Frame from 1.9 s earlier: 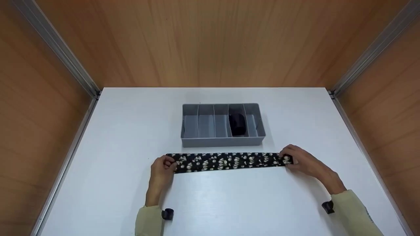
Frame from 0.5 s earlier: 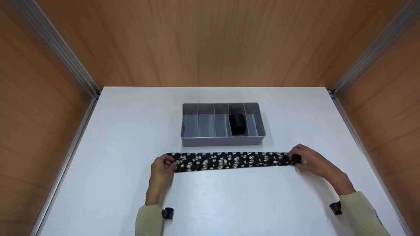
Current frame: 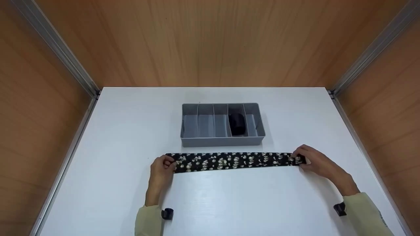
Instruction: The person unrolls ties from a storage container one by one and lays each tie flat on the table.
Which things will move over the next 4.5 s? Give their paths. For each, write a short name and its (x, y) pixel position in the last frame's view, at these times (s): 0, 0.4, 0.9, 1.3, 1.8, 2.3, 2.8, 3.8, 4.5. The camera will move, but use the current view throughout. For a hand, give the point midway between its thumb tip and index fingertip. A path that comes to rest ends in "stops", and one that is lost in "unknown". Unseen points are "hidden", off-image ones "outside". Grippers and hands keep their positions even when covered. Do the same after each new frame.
black floral patterned tie: (236, 161) (238, 160) (240, 160) (241, 160) (242, 160) (244, 160) (246, 160) (249, 160) (251, 160)
right hand: (294, 162) (297, 162) (300, 163) (302, 163) (305, 163) (309, 163) (314, 163) (322, 162) (326, 162)

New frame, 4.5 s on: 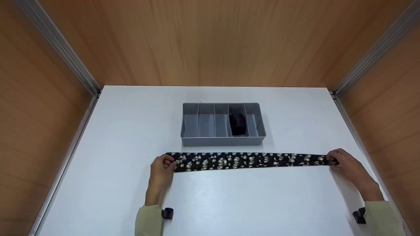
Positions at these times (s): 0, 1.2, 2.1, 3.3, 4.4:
right hand: (327, 164) (331, 159) (337, 159) (353, 158) (355, 160)

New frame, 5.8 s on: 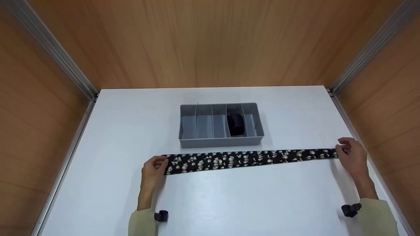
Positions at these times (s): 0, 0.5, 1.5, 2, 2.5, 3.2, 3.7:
right hand: (335, 143) (323, 137) (303, 125) (295, 122) (285, 119) (273, 117) (267, 116)

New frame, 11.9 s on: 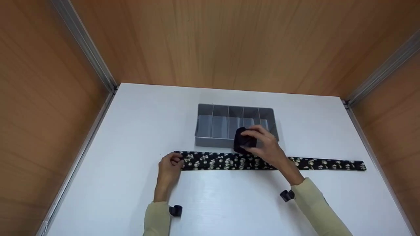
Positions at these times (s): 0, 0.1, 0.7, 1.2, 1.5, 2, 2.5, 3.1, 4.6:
dark purple tie: (244, 140) (243, 142) (232, 148) (225, 152) (220, 155) (211, 162) (204, 171) (193, 180) (177, 187)
left hand: (180, 159) (180, 159) (179, 159) (179, 159) (179, 159) (179, 159) (179, 159) (176, 157) (161, 177)
right hand: (240, 141) (238, 143) (227, 149) (219, 154) (213, 156) (204, 163) (196, 171) (185, 180) (167, 187)

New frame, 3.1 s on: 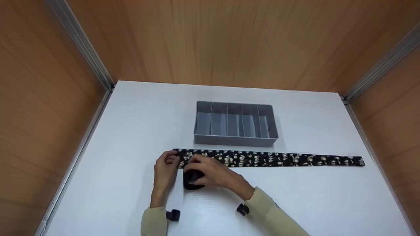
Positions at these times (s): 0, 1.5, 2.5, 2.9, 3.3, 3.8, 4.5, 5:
dark purple tie: (193, 178) (176, 185) (165, 183) (164, 183) (164, 184) (167, 183) (174, 182) (177, 182)
left hand: (175, 155) (160, 175) (155, 179) (151, 179) (152, 177) (158, 176) (162, 181) (163, 180)
right hand: (184, 178) (167, 185) (161, 178) (160, 180) (159, 180) (161, 180) (166, 180) (172, 180)

